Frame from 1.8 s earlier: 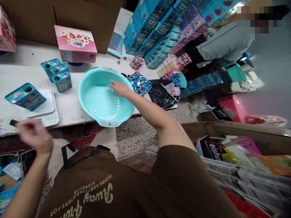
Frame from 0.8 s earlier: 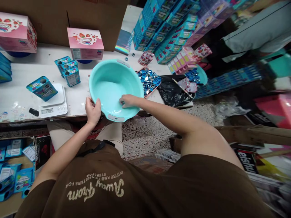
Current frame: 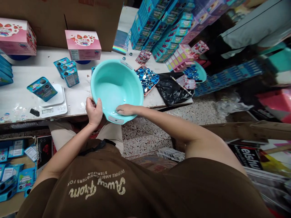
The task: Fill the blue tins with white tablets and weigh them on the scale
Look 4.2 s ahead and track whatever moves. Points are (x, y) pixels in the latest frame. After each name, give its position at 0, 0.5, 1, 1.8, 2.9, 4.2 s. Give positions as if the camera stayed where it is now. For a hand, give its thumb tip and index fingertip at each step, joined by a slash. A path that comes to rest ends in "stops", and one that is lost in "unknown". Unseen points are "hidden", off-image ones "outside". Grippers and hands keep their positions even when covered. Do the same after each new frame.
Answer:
handful of white tablets: (119, 111) (115, 114) (109, 103) (106, 111) (113, 111) (122, 99)
left hand: (99, 99)/(95, 102) (95, 98)/(92, 101) (93, 100)/(90, 103) (93, 103)/(90, 106) (93, 100)/(90, 103) (93, 99)/(89, 102)
right hand: (119, 113)/(119, 115) (112, 114)/(119, 119) (105, 96)/(110, 102) (102, 111)/(104, 114) (109, 115)/(114, 113) (124, 100)/(123, 100)

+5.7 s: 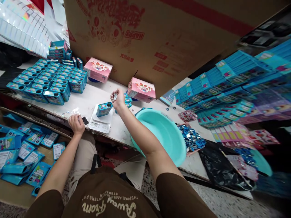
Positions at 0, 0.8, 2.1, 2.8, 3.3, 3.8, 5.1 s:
handful of white tablets: (115, 96) (110, 102) (110, 102) hidden hidden hidden hidden
right hand: (117, 89)/(115, 92) (114, 88)/(110, 98) (112, 97)/(107, 107) (131, 101)/(122, 107) (198, 150)/(179, 146) (211, 175)/(193, 164) (119, 135)/(116, 135)

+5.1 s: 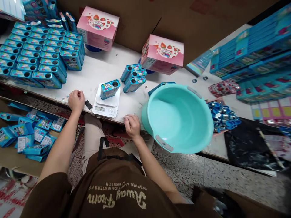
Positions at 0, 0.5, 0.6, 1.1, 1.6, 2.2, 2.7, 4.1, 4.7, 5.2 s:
blue tin: (110, 89) (110, 89) (110, 89) (110, 89) (110, 89) (110, 89) (110, 89) (78, 91) stops
blue tin: (135, 84) (135, 84) (135, 84) (135, 84) (135, 84) (135, 82) (150, 99) (108, 90) stops
left hand: (82, 92)/(81, 95) (85, 90)/(83, 91) (95, 93)/(94, 90) (80, 99)/(81, 92) (128, 103)/(126, 97) (136, 82)/(132, 77) (145, 100)/(145, 89) (83, 94)/(75, 91) (86, 94)/(70, 90) (86, 94)/(70, 90)
right hand: (126, 119)/(122, 120) (119, 113)/(119, 113) (119, 111)/(120, 112) (140, 134)/(139, 129) (161, 152)/(158, 148) (164, 166)/(163, 159) (165, 127)/(185, 110) (105, 96)/(115, 85) (113, 101)/(124, 89) (107, 96)/(117, 83)

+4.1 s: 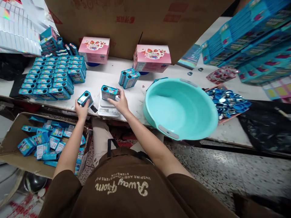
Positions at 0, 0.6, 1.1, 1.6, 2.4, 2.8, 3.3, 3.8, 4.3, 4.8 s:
blue tin: (85, 99) (85, 99) (85, 98) (85, 99) (85, 98) (85, 98) (110, 83) (183, 88) (142, 74) (137, 85)
blue tin: (110, 93) (109, 93) (109, 92) (110, 92) (155, 86) (209, 100) (219, 99) (216, 99) (194, 102) (189, 108)
right hand: (108, 99)/(115, 89) (115, 102)/(123, 91) (109, 98)/(117, 86) (109, 97)/(116, 86) (146, 93)/(153, 81) (197, 104)/(209, 95) (213, 106)/(226, 94) (219, 104)/(224, 91) (203, 107)/(196, 98) (196, 111)/(188, 103)

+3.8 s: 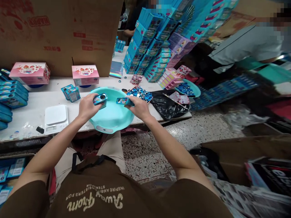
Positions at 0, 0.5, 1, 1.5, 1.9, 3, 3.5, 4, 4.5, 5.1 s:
blue tin: (100, 100) (71, 94) (78, 102) (81, 104) (80, 107) stops
blue tin: (124, 102) (118, 106) (117, 111) (117, 112) (111, 111) (53, 112) (54, 113) (54, 113) (54, 113) (54, 110)
left hand: (102, 104)/(99, 96) (75, 99)/(69, 92) (80, 104)/(76, 99) (84, 106)/(80, 101) (79, 114)/(71, 105) (56, 114)/(50, 112) (56, 119)/(49, 112) (27, 124)/(31, 124) (28, 124)/(32, 124) (57, 116)/(48, 116)
right hand: (126, 105)/(124, 96) (122, 108)/(117, 103) (121, 112)/(115, 107) (119, 114)/(116, 109) (107, 115)/(113, 106) (80, 129)/(85, 135) (81, 129)/(85, 135) (81, 130)/(85, 135) (81, 130)/(85, 135) (79, 127)/(82, 132)

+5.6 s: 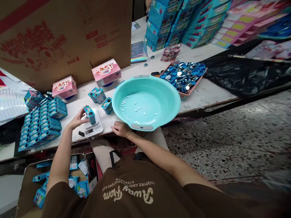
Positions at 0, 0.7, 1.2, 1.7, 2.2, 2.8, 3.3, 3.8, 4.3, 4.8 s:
blue tin: (90, 114) (109, 93) (118, 92) (112, 92) (107, 97) (81, 120) (85, 119) stops
left hand: (89, 120)/(87, 106) (110, 98)/(107, 86) (119, 98)/(118, 86) (116, 94)/(112, 85) (110, 101)/(104, 93) (83, 120)/(77, 118) (84, 122)/(79, 118) (72, 130)/(78, 131) stops

